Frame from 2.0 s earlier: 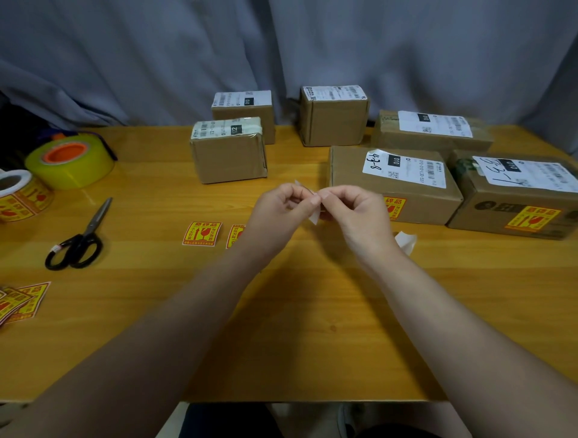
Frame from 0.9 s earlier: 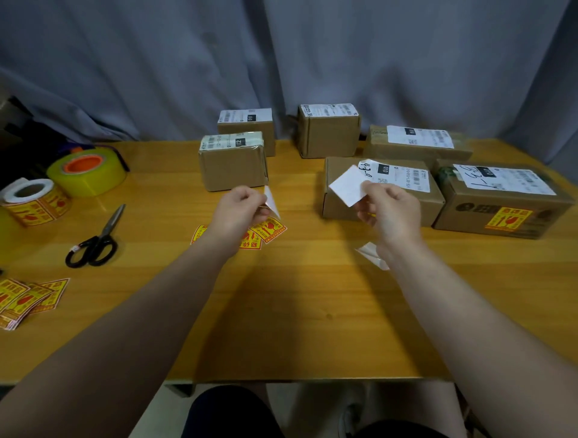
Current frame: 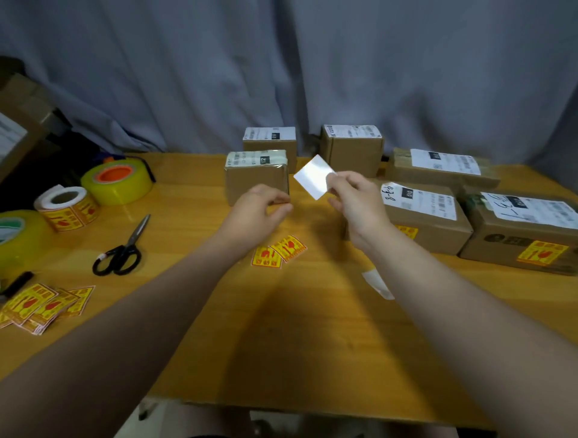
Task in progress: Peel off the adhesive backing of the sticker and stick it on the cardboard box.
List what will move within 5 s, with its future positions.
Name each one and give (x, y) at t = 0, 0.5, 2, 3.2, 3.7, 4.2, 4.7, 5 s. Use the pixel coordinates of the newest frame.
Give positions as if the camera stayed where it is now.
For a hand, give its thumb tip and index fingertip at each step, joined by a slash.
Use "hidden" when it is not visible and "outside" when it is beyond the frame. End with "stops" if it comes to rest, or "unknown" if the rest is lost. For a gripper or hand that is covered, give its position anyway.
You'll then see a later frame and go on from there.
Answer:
small cardboard box with greenish taped label: (257, 174) (263, 179) (299, 188) (303, 191) stops
yellow and red fragile sticker: (315, 177) (277, 150) (315, 198) (302, 182) (305, 187) stops
left hand: (290, 205)/(290, 196) (250, 180)/(246, 156) (294, 203)/(291, 198) (284, 167)/(286, 164) (293, 170)/(288, 166) (298, 172)/(288, 167) stops
right hand: (327, 178)/(324, 180) (286, 152)/(283, 151) (318, 196)/(318, 203) (306, 177)/(303, 186) (310, 178)/(309, 191) (311, 182)/(310, 196) (313, 182)/(313, 193) (310, 184)/(328, 185)

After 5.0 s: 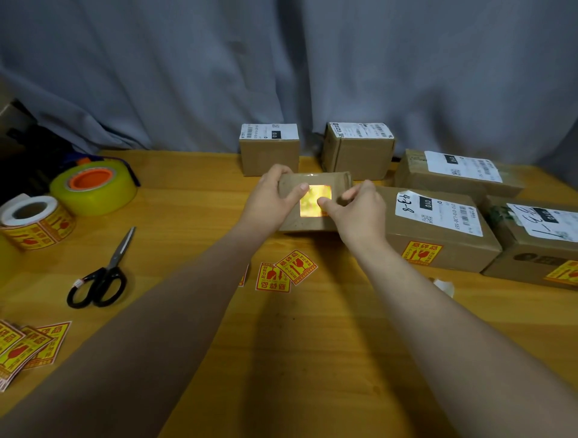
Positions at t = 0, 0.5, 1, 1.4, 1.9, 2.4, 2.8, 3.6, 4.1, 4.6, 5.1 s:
small cardboard box with greenish taped label: (313, 201) (315, 207) (316, 209) (316, 213) (315, 217) (308, 206) (238, 195) (213, 198) stops
small cardboard box with white label: (269, 148) (269, 148) (269, 148) (269, 148) (269, 148) (269, 148) (269, 148) (273, 146) (278, 143) (280, 142) (308, 190)
yellow and red fragile sticker: (315, 200) (316, 207) (316, 210) (317, 213) (316, 219) (311, 218) (237, 211) hidden hidden (215, 212) (215, 212)
left hand: (306, 183)/(294, 175) (299, 181)/(296, 174) (316, 227)/(297, 179) (312, 202)/(295, 179) (315, 211)/(292, 184) (295, 217)/(290, 182) (231, 209)/(227, 173) (289, 156)/(286, 112) (298, 171)/(314, 135) (273, 141)/(256, 126) (291, 182)/(287, 169)
right hand: (322, 195)/(341, 197) (318, 179)/(329, 182) (316, 226)/(327, 179) (324, 189)/(327, 179) (317, 215)/(328, 182) (336, 203)/(336, 175) (263, 204)/(254, 181) (328, 148)/(322, 138) (339, 159)/(335, 147) (289, 141)/(306, 126) (337, 187)/(332, 171)

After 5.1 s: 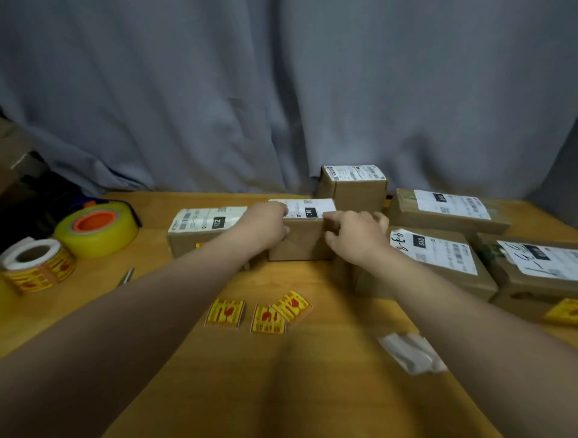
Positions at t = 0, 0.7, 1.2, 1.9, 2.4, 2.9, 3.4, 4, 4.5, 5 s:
small cardboard box with white label: (302, 229) (302, 271) stops
yellow and red fragile sticker: (293, 306) (293, 306) (297, 314) (329, 302) (340, 296) (334, 293) (324, 311) (321, 307) (382, 287) (417, 283)
white sticker backing paper: hidden hidden hidden hidden hidden hidden (324, 328) (316, 320) (300, 318) (398, 336)
left hand: (285, 222)/(282, 209) (298, 298)/(267, 280) (312, 324)/(294, 299) (306, 303)/(313, 295) (317, 308)/(325, 313) (325, 306)/(332, 313) (321, 301)/(328, 303) (316, 303)/(322, 309) (291, 296)/(300, 303) (393, 328)/(396, 326)
right hand: (329, 226)/(324, 210) (337, 286)/(333, 270) (317, 302)/(319, 300) (333, 298)/(328, 290) (339, 289)/(337, 277) (343, 288)/(346, 263) (327, 302)/(321, 298) (332, 298)/(325, 301) (410, 287)/(404, 292) (448, 288)/(439, 292)

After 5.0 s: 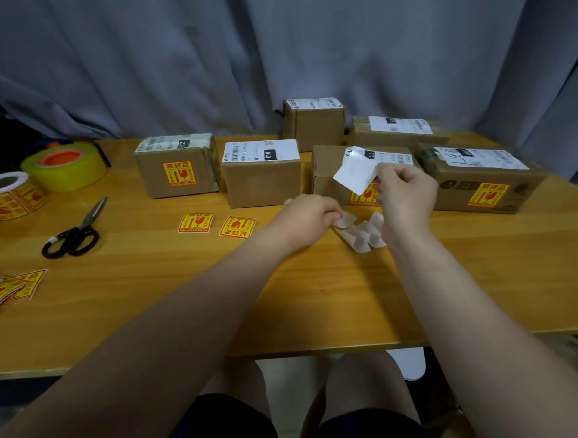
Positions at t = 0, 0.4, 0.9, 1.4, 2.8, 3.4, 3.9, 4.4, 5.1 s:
yellow and red fragile sticker: (357, 170) (321, 176) (277, 185) (280, 170) (263, 168) stops
left hand: (340, 212)/(343, 215) (325, 201)/(309, 182) (279, 193)/(274, 192) (240, 174)/(217, 148) (240, 147)/(238, 134) (253, 149)/(239, 136) (253, 150)/(238, 140) (256, 146)/(237, 141) (270, 181)/(240, 141)
right hand: (380, 168)/(372, 169) (336, 175)/(334, 186) (296, 177)/(293, 182) (291, 169)/(287, 172) (269, 161)/(269, 170) (267, 156)/(271, 169) (265, 147)/(284, 171) (260, 158)/(283, 143) (273, 158)/(279, 139)

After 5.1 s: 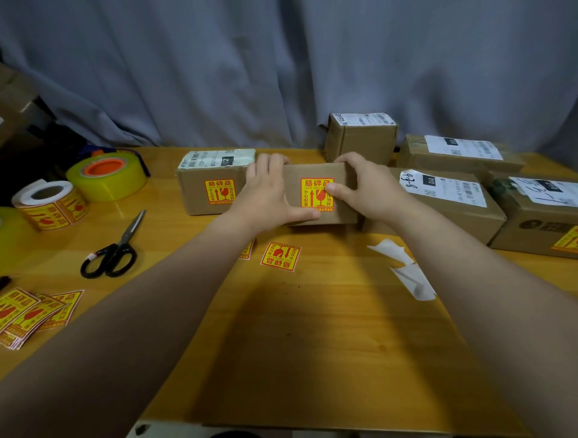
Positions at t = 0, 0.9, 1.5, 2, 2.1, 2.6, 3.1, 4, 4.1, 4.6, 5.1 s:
small cardboard box with white label: (316, 193) (313, 201) (306, 162) (264, 140) stops
taller cardboard box with white label: (361, 138) (361, 138) (361, 138) (361, 138) (362, 137) (353, 144) (330, 107) (317, 201) stops
yellow and red fragile sticker: (317, 195) (314, 209) (305, 170) hidden hidden hidden hidden hidden hidden hidden hidden
yellow and red fragile sticker: (281, 256) (281, 256) (281, 256) (281, 256) (281, 256) (281, 256) (281, 256) (289, 252) (298, 252) (355, 253) (356, 245)
left hand: (320, 208)/(289, 162) (288, 168)/(290, 175) (260, 174)/(258, 150) (302, 135)/(289, 125) (329, 129)/(319, 110) (351, 135)/(343, 118) (319, 91)/(282, 63) (297, 261)/(268, 240) (300, 265)/(283, 241) (329, 243)/(339, 248) (331, 241)/(337, 245)
right hand: (325, 183)/(332, 160) (323, 184)/(342, 178) (322, 165)/(326, 143) (317, 130)/(308, 111) (347, 121)/(340, 107) (377, 137)/(380, 119) (357, 119)/(362, 97) (344, 235)/(332, 225) (329, 248)/(321, 236) (342, 244)/(343, 237) (350, 227)/(349, 224)

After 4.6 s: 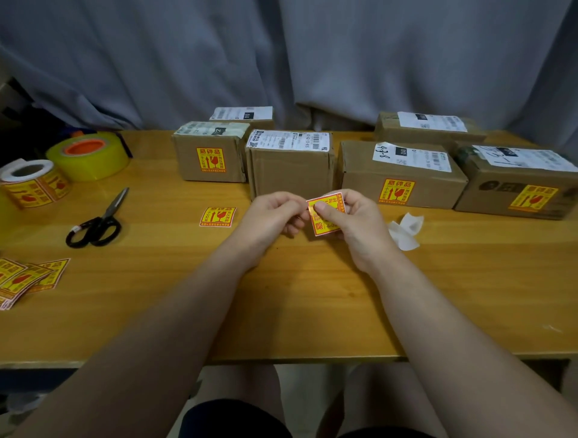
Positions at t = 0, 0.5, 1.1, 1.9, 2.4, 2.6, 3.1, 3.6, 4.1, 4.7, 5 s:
yellow and red fragile sticker: (327, 214) (327, 205) (323, 214) (306, 208) (316, 197) (326, 191) (314, 188) (298, 189) (283, 188) (307, 170) (299, 172)
white sticker backing paper: hidden hidden hidden hidden (297, 199) (287, 196) (304, 232) (282, 226) stops
left hand: (303, 206)/(312, 209) (304, 203)/(309, 205) (299, 214)/(305, 218) (303, 207)/(309, 210) (277, 206)/(284, 210) (267, 198)/(267, 199) (291, 220)/(287, 223) (275, 185)/(279, 203) (277, 183)/(277, 181) (276, 168)/(266, 146) (268, 165)/(254, 125)
right hand: (315, 206)/(316, 200) (322, 190)/(320, 186) (317, 201)/(311, 193) (309, 205)/(304, 202) (334, 194)/(330, 194) (350, 190)/(344, 189) (339, 182)/(331, 181) (319, 188)/(314, 182) (309, 194)/(303, 173) (312, 173)/(320, 178) (302, 169)/(306, 175)

